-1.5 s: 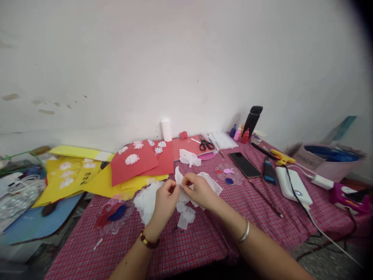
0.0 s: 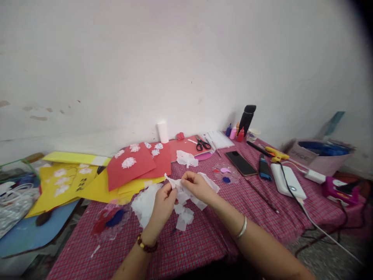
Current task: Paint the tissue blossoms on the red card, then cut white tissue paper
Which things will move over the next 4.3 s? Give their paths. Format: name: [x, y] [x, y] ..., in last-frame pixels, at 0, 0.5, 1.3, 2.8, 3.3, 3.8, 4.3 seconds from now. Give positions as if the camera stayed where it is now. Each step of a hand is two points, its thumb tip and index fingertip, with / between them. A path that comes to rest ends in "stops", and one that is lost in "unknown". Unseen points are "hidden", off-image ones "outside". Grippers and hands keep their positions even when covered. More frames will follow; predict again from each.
white tissue sheet: [180, 192] [181, 194] [181, 195] [178, 196] [184, 200] [185, 200] [188, 193]
left hand: [177, 189]/[176, 195] [176, 190]/[175, 195] [176, 185]/[175, 192] [166, 181]/[166, 191] [176, 186]/[175, 198] [178, 188]/[175, 198] [177, 190]/[174, 198]
right hand: [182, 182]/[184, 185] [183, 182]/[184, 185] [180, 184]/[182, 186] [180, 183]/[183, 184] [180, 185]/[180, 184] [180, 184]/[180, 181] [185, 174]/[189, 176]

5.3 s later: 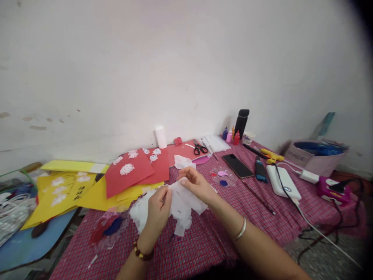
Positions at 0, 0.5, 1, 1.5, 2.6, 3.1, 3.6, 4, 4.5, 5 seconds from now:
white tissue sheet: [182, 199] [183, 203] [183, 204] [181, 204] [180, 203] [182, 195] [178, 196] [183, 202] [181, 190] [184, 198]
left hand: [171, 190]/[171, 199] [175, 193]/[178, 198] [173, 193]/[177, 197] [173, 191]/[175, 194] [174, 195]/[173, 193] [178, 198]/[179, 196] [164, 186]/[166, 195] [175, 193]/[176, 202] [168, 187]/[168, 187] [171, 189]/[169, 199]
right hand: [180, 182]/[180, 176] [180, 185]/[179, 187] [179, 187]/[178, 188] [180, 190]/[179, 191] [183, 187]/[179, 187] [182, 180]/[183, 183] [181, 182]/[184, 185] [179, 186]/[182, 186] [189, 171]/[193, 174] [185, 176]/[188, 179]

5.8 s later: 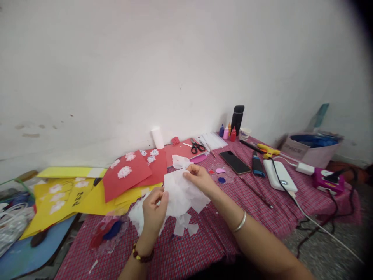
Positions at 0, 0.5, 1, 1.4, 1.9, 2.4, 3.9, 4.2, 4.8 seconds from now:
white tissue sheet: [180, 192] [177, 200] [178, 192] [178, 193] [179, 187] [173, 191] [174, 191] stops
left hand: [168, 192]/[166, 203] [168, 189]/[172, 198] [165, 186]/[170, 186] [175, 191]/[175, 182] [173, 191]/[171, 182] [161, 188]/[156, 181] [160, 184]/[164, 185] [167, 186]/[174, 197] [158, 187]/[172, 191]
right hand: [182, 174]/[187, 177] [177, 191]/[175, 185] [183, 171]/[188, 175] [181, 174]/[185, 177] [180, 177]/[181, 174] [176, 184]/[180, 183] [177, 180]/[181, 182] [175, 186]/[178, 187] [178, 180]/[180, 182]

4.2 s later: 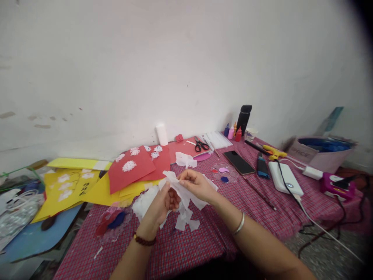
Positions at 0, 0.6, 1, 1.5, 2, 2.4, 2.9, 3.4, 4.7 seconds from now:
white tissue sheet: [180, 188] [180, 185] [174, 185] [177, 184] [181, 182] [185, 189] [184, 192] [181, 197] [185, 180]
left hand: [172, 181]/[177, 192] [163, 182]/[176, 187] [173, 184]/[170, 180] [171, 183]/[167, 176] [168, 183]/[158, 172] [174, 190]/[179, 183] [179, 192]/[180, 192] [181, 196]/[182, 191] [173, 193]/[176, 189]
right hand: [179, 182]/[182, 183] [182, 177]/[184, 178] [179, 182]/[178, 177] [181, 178]/[183, 178] [184, 176]/[185, 177] [183, 182]/[180, 181] [183, 181]/[183, 181] [178, 191]/[176, 185] [182, 177]/[182, 180]

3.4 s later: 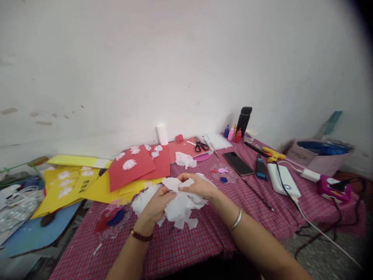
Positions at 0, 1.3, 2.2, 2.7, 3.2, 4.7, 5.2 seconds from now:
white tissue sheet: [180, 196] [184, 180] [177, 155] [183, 160] stops
small white tissue piece: hidden [174, 205] [158, 154] [171, 148] [176, 146] [187, 146] [187, 146]
ragged white tissue piece: [185, 160] [185, 160] [185, 160] [185, 160] [185, 160] [181, 171] [170, 180]
left hand: [180, 195]/[181, 190] [173, 191]/[176, 187] [164, 145]/[163, 148] [173, 143]/[171, 145] [179, 148]/[177, 141] [183, 155]/[178, 158] [157, 167]/[168, 169]
right hand: [177, 190]/[176, 184] [182, 176]/[182, 179] [184, 144]/[187, 147] [182, 151]/[175, 139] [181, 140]/[181, 143] [180, 161]/[177, 160] [177, 172]/[173, 178]

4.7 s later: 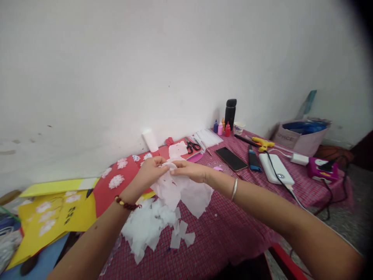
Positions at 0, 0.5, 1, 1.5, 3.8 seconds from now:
ragged white tissue piece: [171, 184] [161, 197] [159, 205] [147, 216] [109, 202]
black-handled scissors: [192, 145] [192, 145] [192, 145] [192, 145] [162, 216]
left hand: [171, 166]/[167, 170] [142, 187]/[157, 184] [146, 186]/[157, 190] [147, 227]/[150, 201] [96, 202]/[98, 195]
right hand: [169, 174]/[166, 172] [166, 188]/[164, 195] [161, 194]/[160, 197] [148, 207]/[150, 212] [170, 230]/[157, 213]

